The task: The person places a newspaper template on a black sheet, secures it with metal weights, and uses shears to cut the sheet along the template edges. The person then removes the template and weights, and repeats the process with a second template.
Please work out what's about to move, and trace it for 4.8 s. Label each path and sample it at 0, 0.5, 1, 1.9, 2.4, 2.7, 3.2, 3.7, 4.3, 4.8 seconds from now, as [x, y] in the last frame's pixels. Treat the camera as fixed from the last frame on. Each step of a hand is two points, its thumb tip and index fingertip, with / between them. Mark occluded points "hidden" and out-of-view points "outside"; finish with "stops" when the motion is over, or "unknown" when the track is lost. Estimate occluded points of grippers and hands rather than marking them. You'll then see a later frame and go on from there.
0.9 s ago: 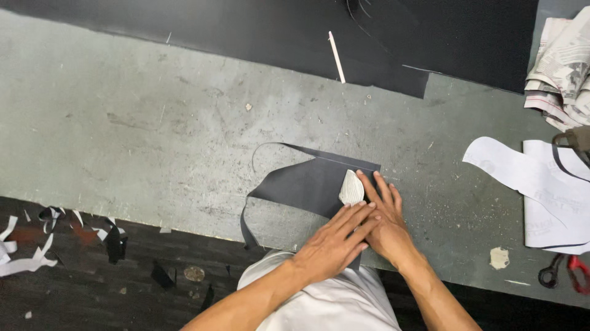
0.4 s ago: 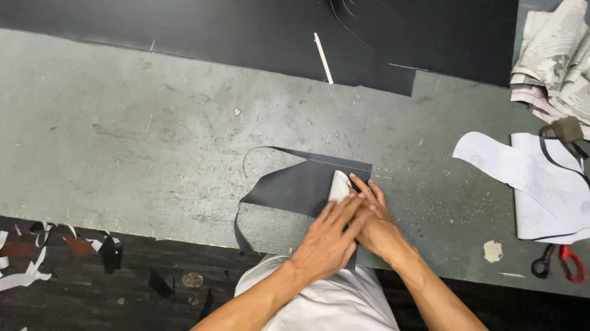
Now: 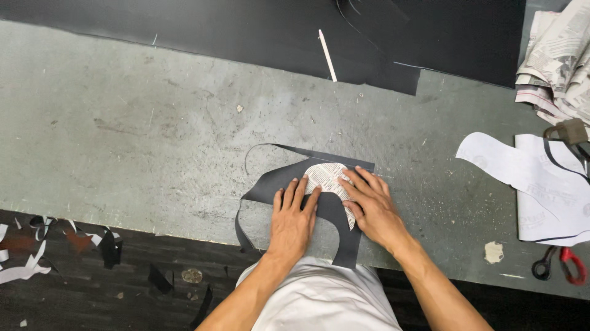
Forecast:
curved newspaper template: [332, 178] [335, 181] [326, 179] [329, 180] [331, 182] [331, 182] [325, 185] [320, 183] stops
cylindrical metal weight: hidden outside outside outside outside outside outside [572, 217] [523, 195] [310, 168]
left hand: [316, 208]/[319, 186] [338, 218]/[344, 194] [332, 213]/[337, 191] [333, 216]/[340, 193] [289, 199]/[306, 178] [296, 196]/[309, 180] [330, 199]/[305, 179] [329, 197]/[305, 176] [322, 195]/[294, 173] [315, 192]/[289, 168]
right hand: [346, 205]/[339, 180] [348, 205]/[381, 167] [338, 219]/[339, 211] [348, 206]/[345, 181] [341, 211]/[339, 184] [341, 211]/[339, 184] [337, 211]/[338, 182] [587, 244]/outside [518, 203]/[546, 192] [316, 185]/[314, 154]

